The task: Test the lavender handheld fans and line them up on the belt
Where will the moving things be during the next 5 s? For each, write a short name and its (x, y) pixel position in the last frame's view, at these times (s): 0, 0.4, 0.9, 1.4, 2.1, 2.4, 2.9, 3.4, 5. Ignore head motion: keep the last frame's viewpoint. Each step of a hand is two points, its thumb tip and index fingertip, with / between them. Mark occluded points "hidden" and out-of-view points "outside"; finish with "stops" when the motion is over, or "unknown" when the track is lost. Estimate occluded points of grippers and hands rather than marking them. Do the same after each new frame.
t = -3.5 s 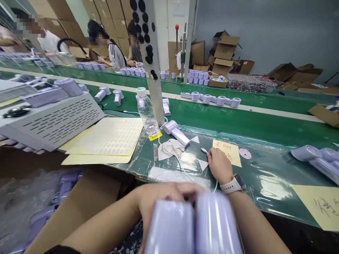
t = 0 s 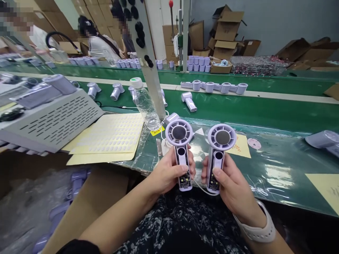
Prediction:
lavender handheld fan: (181, 152) (178, 154) (180, 157) (182, 153) (148, 171) (120, 207) (151, 172) (152, 178) (190, 162)
lavender handheld fan: (218, 155) (215, 156) (216, 161) (217, 160) (163, 164) (137, 194) (161, 179) (162, 178) (220, 163)
white wiping cloth: (166, 147) (166, 147) (166, 147) (166, 147) (166, 147) (162, 143) (165, 157) (161, 153) (175, 134)
left hand: (191, 168)/(190, 151) (187, 170)/(188, 151) (187, 164)/(189, 155) (190, 161)/(187, 154) (132, 174)/(158, 175) (99, 204)/(133, 205) (133, 165)/(162, 180) (141, 159)/(164, 182) (187, 169)/(197, 146)
right hand: (213, 166)/(209, 155) (211, 165)/(206, 155) (213, 166)/(207, 161) (213, 164)/(207, 160) (180, 151)/(177, 151) (178, 138)/(175, 143) (168, 149)/(169, 133) (166, 141)/(159, 135) (226, 164)/(216, 157)

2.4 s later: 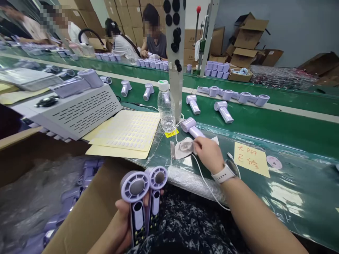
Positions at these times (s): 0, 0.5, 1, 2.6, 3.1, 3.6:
lavender handheld fan: (137, 205) (170, 177) (168, 182) (233, 183) (242, 189) (223, 189)
lavender handheld fan: (156, 195) (186, 187) (186, 186) (251, 181) (259, 190) (245, 186)
white wiping cloth: (184, 147) (194, 165) (188, 160) (190, 139) stops
left hand: (121, 199)/(148, 204) (158, 167)/(180, 185) (164, 162)/(182, 188) (215, 181)/(223, 157) (233, 199)/(224, 167) (210, 162)/(212, 151)
right hand: (195, 143)/(191, 147) (193, 156)/(191, 138) (193, 147)/(183, 140) (255, 182)/(242, 172) (261, 176)/(246, 182) (253, 174)/(243, 156)

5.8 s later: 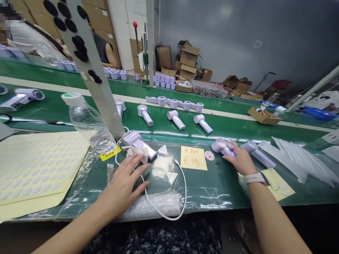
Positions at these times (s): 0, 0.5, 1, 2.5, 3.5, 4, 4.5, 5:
lavender handheld fan: (220, 147) (248, 149) (248, 149) hidden hidden hidden hidden hidden
lavender handheld fan: (229, 146) (259, 147) hidden hidden hidden hidden hidden hidden
lavender handheld fan: (203, 124) (203, 120) (173, 121) (80, 185) (107, 183) (131, 190) (130, 190) (132, 202)
lavender handheld fan: (176, 119) (176, 119) (167, 125) (77, 187) (168, 189) (174, 188) (168, 189) (169, 195)
white charging cable: (185, 201) (185, 201) (185, 201) outside (147, 248) stops
left hand: (151, 179)/(153, 165) (140, 174)/(140, 163) (134, 173)/(141, 164) outside/(85, 195) (93, 207)/(114, 180) (136, 216)/(143, 185) (135, 217)/(143, 185) (139, 211)/(146, 197)
right hand: (224, 153)/(230, 140) (206, 125)/(208, 123) (168, 134)/(171, 136) (121, 236)/outside (148, 217)/(155, 188) (169, 204)/(168, 189) (165, 204)/(162, 190) (168, 198)/(163, 193)

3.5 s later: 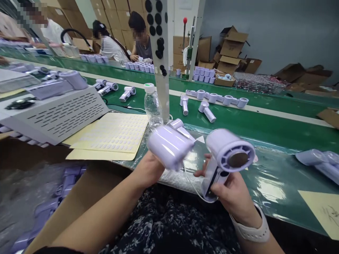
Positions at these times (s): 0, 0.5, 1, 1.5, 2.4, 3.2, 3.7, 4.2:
lavender handheld fan: (169, 148) (191, 157) (188, 158) (189, 166) (189, 160) (195, 163) (199, 165) (201, 169)
lavender handheld fan: (222, 162) (229, 165) (223, 163) (220, 169) (222, 168) (234, 175) (238, 178) (235, 178)
left hand: (173, 156)/(176, 147) (196, 174)/(196, 156) (195, 175)/(195, 157) (195, 173)/(195, 167) (193, 160)/(191, 155) (198, 168)/(202, 162) (199, 167)/(201, 152) (201, 169)/(200, 156)
right hand: (204, 179)/(202, 163) (219, 176)/(215, 166) (217, 175)/(211, 165) (216, 173)/(209, 169) (227, 166)/(211, 172) (233, 165)/(222, 175) (241, 166)/(228, 157) (232, 165)/(224, 159)

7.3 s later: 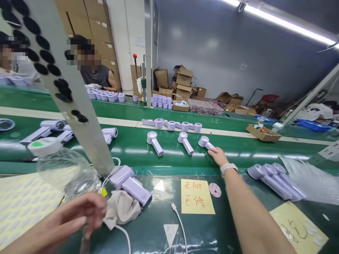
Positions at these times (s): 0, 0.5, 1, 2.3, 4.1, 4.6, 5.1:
lavender handheld fan: (207, 144) (177, 142) outside outside outside outside outside
lavender handheld fan: (186, 143) (172, 146) outside hidden (134, 238) outside outside
white charging cable: (183, 233) (183, 233) (183, 233) hidden outside stops
right hand: (210, 149)/(212, 146) (175, 152)/(175, 155) outside outside outside outside outside

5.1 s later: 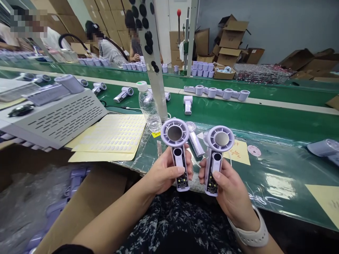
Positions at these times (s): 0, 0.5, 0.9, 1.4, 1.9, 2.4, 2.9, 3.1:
lavender handheld fan: (178, 152) (180, 153) (184, 149) (182, 149) (184, 151) (185, 153) stops
lavender handheld fan: (216, 157) (217, 161) (220, 157) (222, 156) (223, 159) (223, 160) (226, 157) (227, 159)
left hand: (187, 170)/(188, 149) (188, 159)/(188, 150) (192, 160)/(190, 151) (189, 155)/(186, 148) (181, 150)/(184, 145) (182, 151)/(187, 147) stops
right hand: (212, 168)/(205, 162) (214, 167)/(207, 164) (218, 163)/(210, 160) (220, 164)/(211, 159) (221, 171)/(210, 164) (221, 173)/(214, 162) (224, 167)/(219, 158) (227, 163)/(219, 162)

